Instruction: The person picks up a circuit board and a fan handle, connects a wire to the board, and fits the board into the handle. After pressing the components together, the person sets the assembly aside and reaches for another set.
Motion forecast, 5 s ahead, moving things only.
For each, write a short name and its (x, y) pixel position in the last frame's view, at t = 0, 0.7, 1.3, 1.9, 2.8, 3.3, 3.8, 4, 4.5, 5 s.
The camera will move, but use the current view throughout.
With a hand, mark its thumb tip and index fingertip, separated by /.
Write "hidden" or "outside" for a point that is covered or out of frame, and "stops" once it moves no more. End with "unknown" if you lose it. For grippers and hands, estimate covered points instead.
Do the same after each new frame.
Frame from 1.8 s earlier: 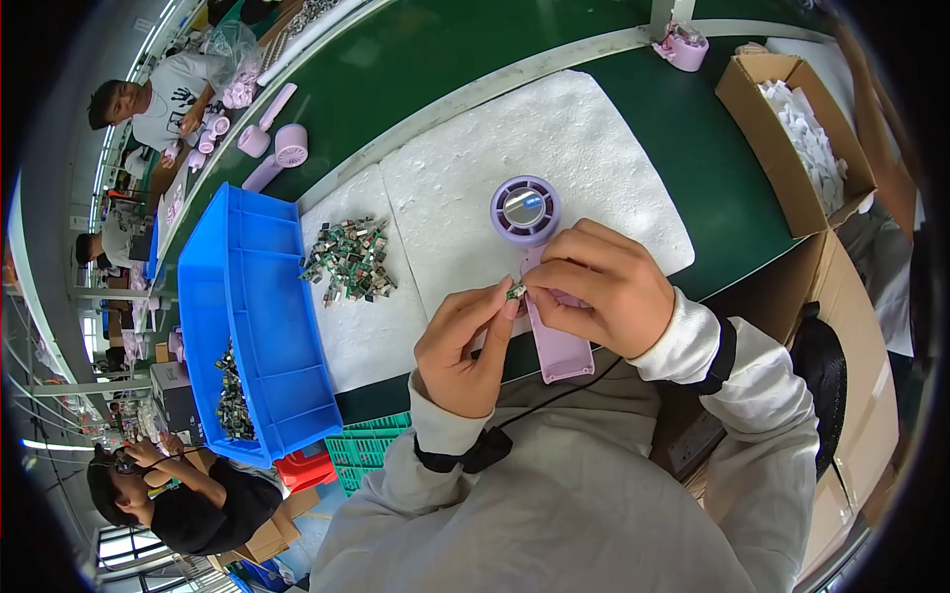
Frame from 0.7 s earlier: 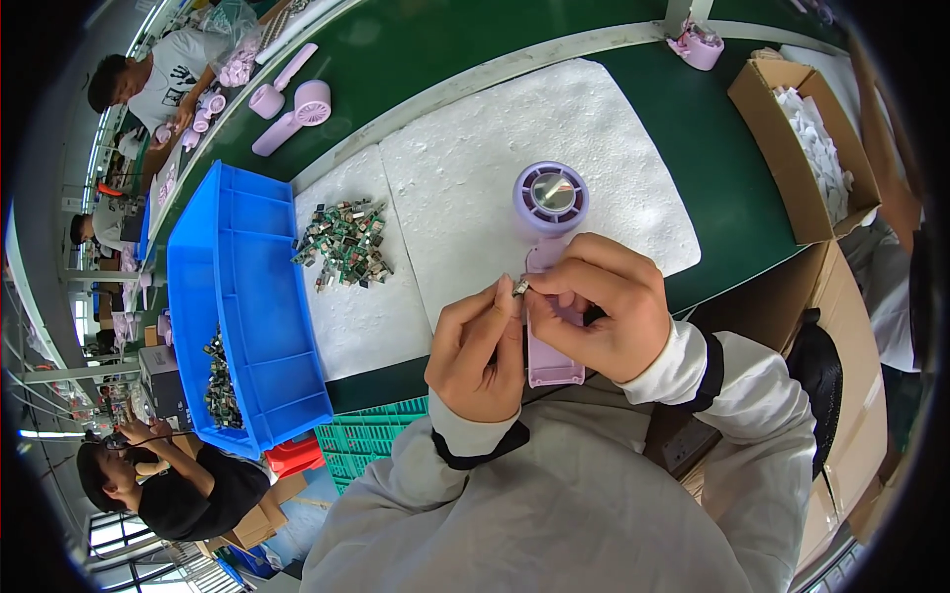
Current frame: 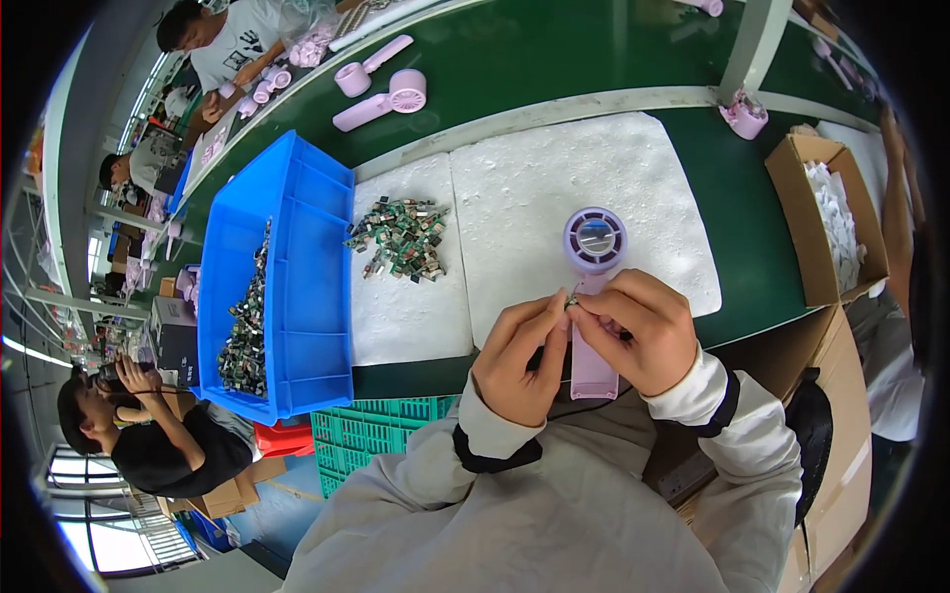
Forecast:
pink handheld fan body with purple head: (594, 296) (666, 220) (618, 17) stops
pink handheld fan body with purple head: (386, 101) (386, 101) (386, 101) (445, 96) (501, 267) (515, 264) (516, 263) (523, 265) (522, 267) (523, 291)
small green circuit board: (570, 301) (635, 240) (595, 14) stops
small green circuit board: hidden (395, 277) (428, 300) (434, 300) (496, 332) (517, 351) (520, 356) (520, 358) (521, 362) (483, 303)
left hand: (553, 327)/(556, 293) (422, 314)/(396, 283) (436, 321)/(422, 295) (432, 329)/(425, 303) (500, 345)/(490, 314) (517, 364)/(518, 340) (519, 369)/(523, 344) unknown
right hand: (583, 319)/(587, 306) (608, 235)/(601, 207) (495, 70)/(510, 36) (524, 103)/(534, 64) (542, 301)/(529, 274) (535, 296)/(521, 277) (531, 298)/(512, 283) (538, 304)/(523, 291) (519, 285)/(518, 272) (516, 311)/(511, 297)

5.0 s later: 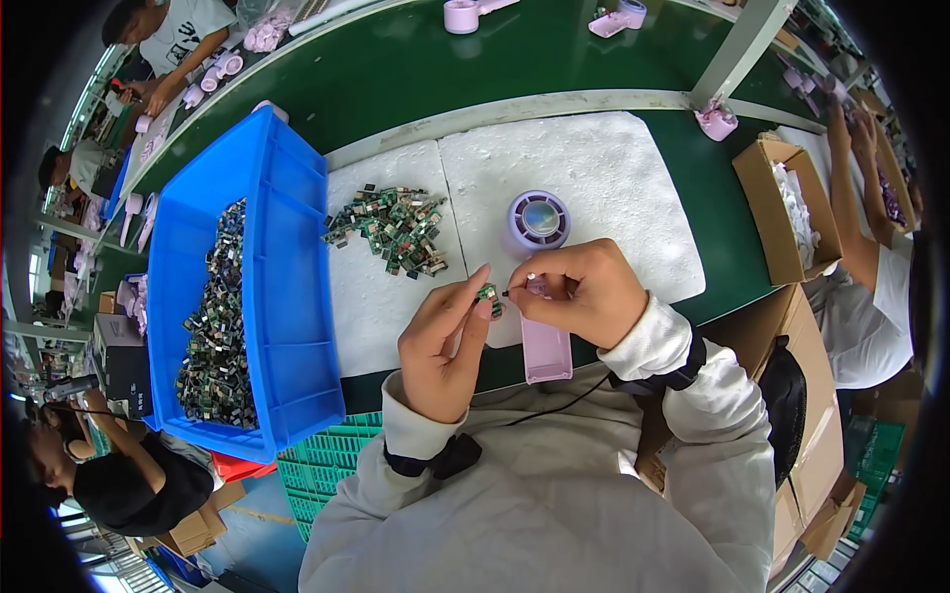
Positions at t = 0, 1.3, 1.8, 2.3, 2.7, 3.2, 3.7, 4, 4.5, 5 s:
pink handheld fan body with purple head: (542, 282) (543, 303) (543, 305) (536, 300) (543, 301) (542, 300) (531, 301) (537, 292) (589, 262) (606, 237)
small green circuit board: (488, 296) (505, 322) (506, 321) (493, 306) (507, 310) (519, 312) (518, 316) (519, 308) (555, 292) (554, 277)
left hand: (484, 315)/(480, 269) (488, 331)/(502, 298) (492, 335)/(508, 305) (485, 323)/(491, 286) (495, 324)/(503, 291) (499, 329)/(511, 300) (496, 337)/(505, 307) (503, 332)/(511, 298) (438, 287)/(423, 250) (434, 327)/(427, 309)
right hand: (525, 303)/(518, 289) (529, 321)/(526, 307) (527, 324)/(522, 306) (533, 323)/(515, 313) (541, 326)/(530, 313) (547, 318)/(541, 305) (532, 327)/(529, 313) (537, 317)/(536, 308) (573, 279)/(577, 274) (577, 265)/(581, 252)

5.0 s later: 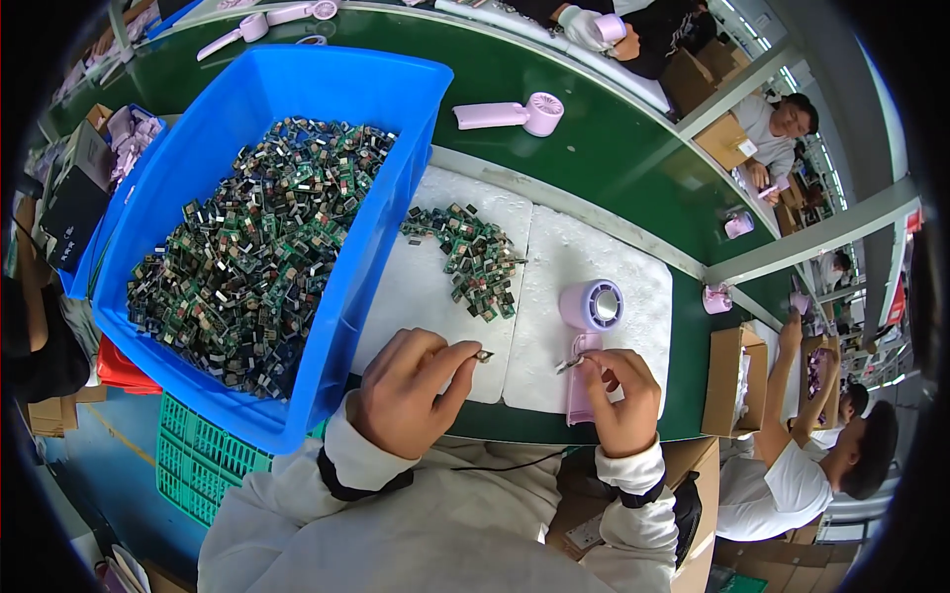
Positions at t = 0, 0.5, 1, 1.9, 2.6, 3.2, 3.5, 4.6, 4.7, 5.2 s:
pink handheld fan body with purple head: (588, 345) (604, 150) (634, 165) stops
pink handheld fan body with purple head: (512, 114) (512, 114) (553, 119) (644, 316) (618, 390) (626, 396) (625, 399) (576, 421) (564, 423) (588, 383)
small green circuit board: (566, 365) hidden hidden (675, 189) stops
small green circuit board: (484, 356) (487, 368) (497, 362) (464, 337) (571, 440) (559, 442) (558, 443) (534, 350) (534, 351) (522, 367)
left hand: (464, 363)/(473, 346) (471, 375)/(476, 361) (492, 373)/(490, 357) (477, 352)/(475, 328) (564, 450)/(584, 432) (559, 452)/(575, 436) (555, 449)/(577, 432) (523, 365)/(544, 340) (525, 368)/(546, 342) (504, 379)/(526, 354)
right hand: (591, 364)/(595, 355) (590, 183)/(611, 158) (516, 135)/(535, 136) (641, 332)/(649, 269) (575, 392)/(564, 374) (575, 381)/(574, 365) (570, 373)/(577, 360) (558, 367)/(559, 363) (562, 365)/(562, 362) (547, 380)/(551, 370)

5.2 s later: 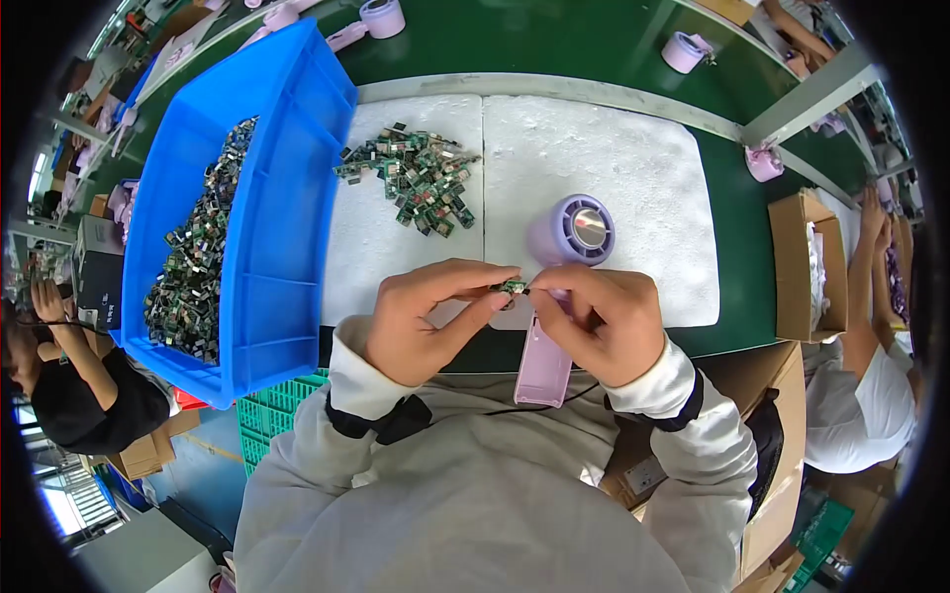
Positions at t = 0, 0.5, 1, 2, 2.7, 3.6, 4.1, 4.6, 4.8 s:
small green circuit board: (512, 286) (520, 299) (515, 285) (518, 284) (534, 301) (539, 283) (539, 284) (527, 276) (527, 276)
left hand: (494, 304)/(512, 271) (498, 313)/(517, 280) (516, 305)/(519, 275) (506, 303)/(525, 267) (506, 306)/(524, 283) (518, 293)/(537, 267) (522, 297)/(538, 271) (506, 290)/(522, 264) (506, 290)/(521, 265)
right hand: (546, 297)/(546, 284) (545, 313)/(546, 303) (545, 304)/(543, 291) (553, 303)/(555, 291) (557, 310)/(560, 298) (560, 331)/(547, 314) (563, 327)/(547, 316) (544, 299)/(546, 278) (538, 305)/(542, 285)

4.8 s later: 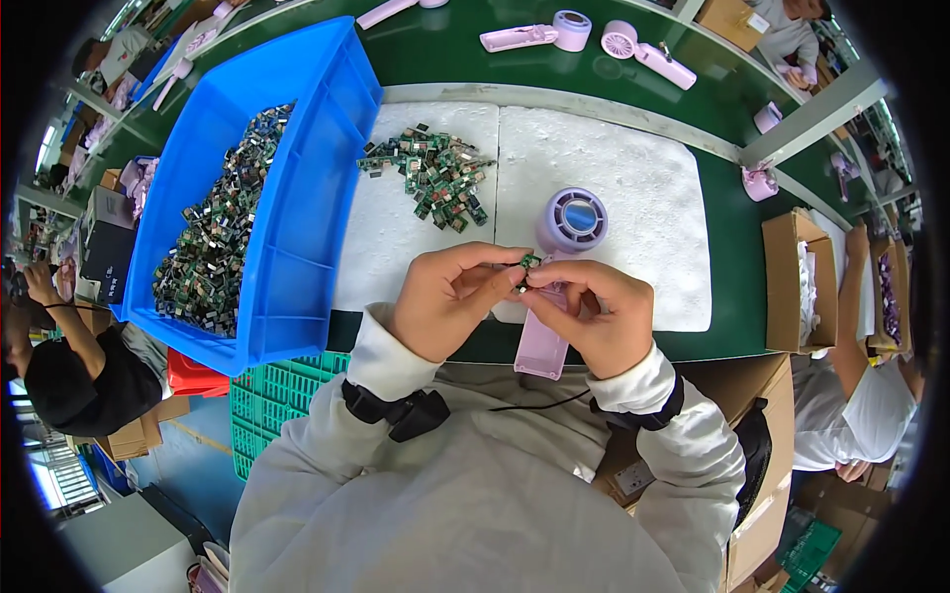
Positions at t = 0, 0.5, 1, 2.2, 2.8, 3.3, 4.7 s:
pink handheld fan body with purple head: (558, 277) (558, 275) (556, 274) (585, 275) (606, 56) (609, 43) (609, 43)
pink handheld fan body with purple head: (540, 34) (540, 34) (540, 34) (540, 34) (628, 59) (648, 68) (626, 287)
small green circuit board: (527, 268) (527, 265) (531, 267) (552, 286) (587, 30) hidden hidden
small green circuit board: hidden hidden hidden hidden (482, 241) (485, 247) (529, 293)
left hand: (506, 280)/(521, 258) (508, 277)/(524, 253) (510, 281)/(526, 254) (484, 287)/(489, 238) (473, 267)/(475, 231) (478, 266)/(481, 227) (502, 301)/(522, 268)
right hand: (536, 296)/(541, 277) (540, 289)/(543, 266) (553, 280)/(558, 249) (581, 286)/(614, 275) (607, 38)/(606, 38) (646, 82)/(656, 96) (579, 298)/(576, 274)

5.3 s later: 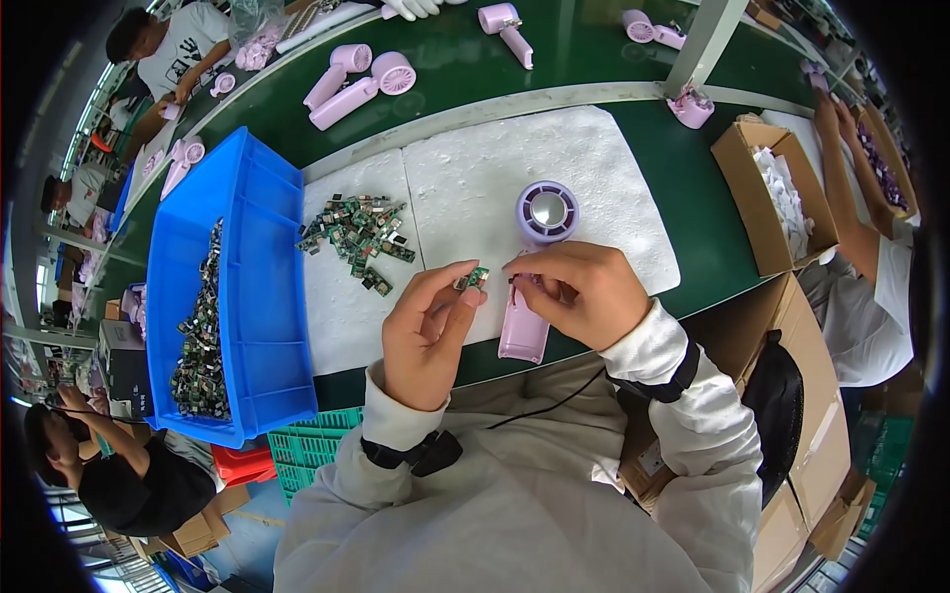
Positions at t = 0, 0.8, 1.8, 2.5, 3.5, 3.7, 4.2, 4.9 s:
pink handheld fan body with purple head: (534, 267) (521, 285) (505, 295) (506, 288) (514, 283) (517, 283) (515, 286) (502, 296)
small green circuit board: (473, 279) (480, 289) (486, 312) (478, 299) (484, 298) (493, 299) (494, 299) (508, 312)
left hand: (472, 302)/(471, 265) (474, 309)/(476, 274) (470, 331)/(480, 306) (466, 315)/(474, 285) (472, 314)/(478, 286) (478, 317)/(485, 288) (480, 324)/(487, 296) (465, 331)/(448, 293)
right hand: (527, 289)/(518, 272) (507, 302)/(505, 288) (507, 316)/(507, 302) (516, 337)/(499, 324) (520, 322)/(511, 309) (526, 313)/(522, 299) (514, 318)/(512, 307) (535, 307)/(535, 293)

